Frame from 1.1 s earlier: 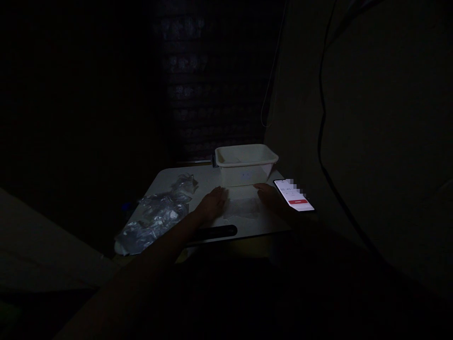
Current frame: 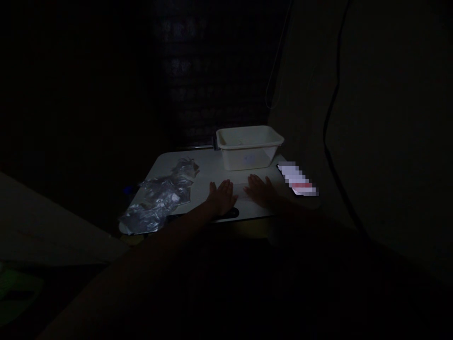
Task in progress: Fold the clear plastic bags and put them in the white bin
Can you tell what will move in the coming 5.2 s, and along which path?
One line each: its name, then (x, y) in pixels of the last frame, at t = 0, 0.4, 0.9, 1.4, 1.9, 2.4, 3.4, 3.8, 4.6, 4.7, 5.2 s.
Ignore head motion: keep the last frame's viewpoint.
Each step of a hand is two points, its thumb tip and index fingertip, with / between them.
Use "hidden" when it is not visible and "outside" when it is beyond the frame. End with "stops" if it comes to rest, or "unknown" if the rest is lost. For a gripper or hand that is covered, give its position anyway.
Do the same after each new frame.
clear plastic bag: (241, 191) (243, 190) (241, 189) (233, 189) (236, 175) (237, 172) (237, 185) (237, 185) (235, 188) stops
right hand: (246, 190)/(246, 181) (256, 190)/(252, 186) (249, 184)/(249, 184) (237, 172)/(233, 167) (236, 178)/(236, 176) (240, 176)/(245, 178) (253, 180)/(245, 178) (238, 179)/(237, 172) (233, 189)/(235, 181) (236, 189)/(237, 180) (232, 188)/(230, 181)

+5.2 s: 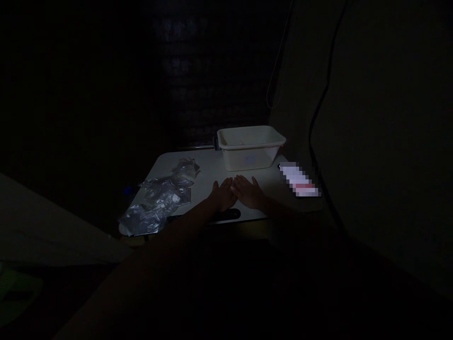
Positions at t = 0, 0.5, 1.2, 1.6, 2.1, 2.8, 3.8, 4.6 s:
right hand: (233, 189)/(231, 181) (239, 188)/(242, 179) (234, 189)/(235, 179) (243, 186)/(246, 178) (238, 190)/(236, 179) (244, 178)/(243, 179) (239, 192)/(236, 185) (234, 190)/(235, 181)

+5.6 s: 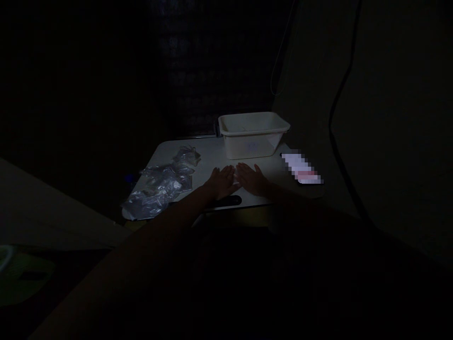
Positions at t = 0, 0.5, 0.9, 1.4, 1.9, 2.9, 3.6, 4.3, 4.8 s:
clear plastic bag: (236, 177) (235, 177) (236, 177) (235, 176) (239, 177) (238, 176) (240, 166) (256, 149) (266, 131)
left hand: (240, 186)/(234, 171) (239, 190)/(234, 173) (238, 183)/(230, 171) (235, 182)/(232, 174) (234, 184)/(227, 185) (234, 183)/(228, 184) (233, 166)/(233, 166) unknown
right hand: (237, 177)/(236, 169) (235, 180)/(236, 170) (239, 178)/(243, 168) (237, 179)/(237, 169) (244, 175)/(244, 165) (242, 175)/(241, 166) (239, 168)/(242, 170) (259, 148)/(260, 150) (271, 128)/(270, 133)

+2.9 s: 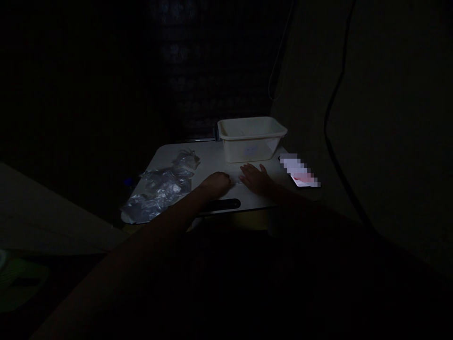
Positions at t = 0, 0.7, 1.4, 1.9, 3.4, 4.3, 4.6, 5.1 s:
clear plastic bag: (237, 179) (238, 169) (255, 153) (264, 136) (250, 150) hidden hidden hidden
clear plastic bag: hidden hidden hidden hidden hidden hidden (168, 179) (220, 166)
left hand: (233, 186)/(226, 187) (232, 169)/(232, 170) unknown
right hand: (241, 178)/(240, 169) (238, 171)/(240, 174) (257, 152)/(259, 154) (269, 133)/(268, 137) (265, 143)/(258, 140) (259, 138)/(256, 134) (255, 142)/(249, 134) (239, 157)/(236, 163)

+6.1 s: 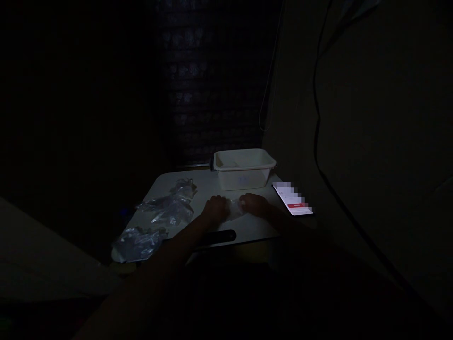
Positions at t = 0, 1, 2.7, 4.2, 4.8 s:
clear plastic bag: (234, 208) (234, 195) (239, 200) (239, 210) (237, 214)
left hand: (226, 211)/(226, 206) (227, 190)/(230, 187) (226, 190)/(225, 195) (224, 192)/(224, 199) (219, 192)/(220, 196)
right hand: (244, 206)/(240, 202) (234, 200)/(229, 187) (246, 180)/(247, 180) (243, 197)/(247, 198) (245, 197)/(247, 198)

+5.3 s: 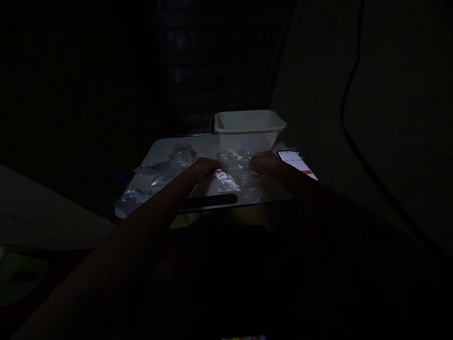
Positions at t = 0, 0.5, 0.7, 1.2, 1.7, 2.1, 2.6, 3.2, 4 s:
left hand: (223, 164)/(221, 165) (219, 173)/(218, 165) (220, 173)/(221, 164) (217, 174)/(216, 166) (240, 184)/(239, 174) (241, 187)/(234, 173) (242, 189)/(242, 177) (236, 181)/(229, 170) (243, 190)/(236, 176)
right hand: (247, 163)/(251, 162) (252, 172)/(251, 163) (251, 175)/(249, 164) (262, 172)/(257, 164) (263, 166)/(255, 163) (274, 157)/(269, 155) (243, 179)/(236, 173) (246, 179)/(242, 169) (240, 181)/(237, 172)

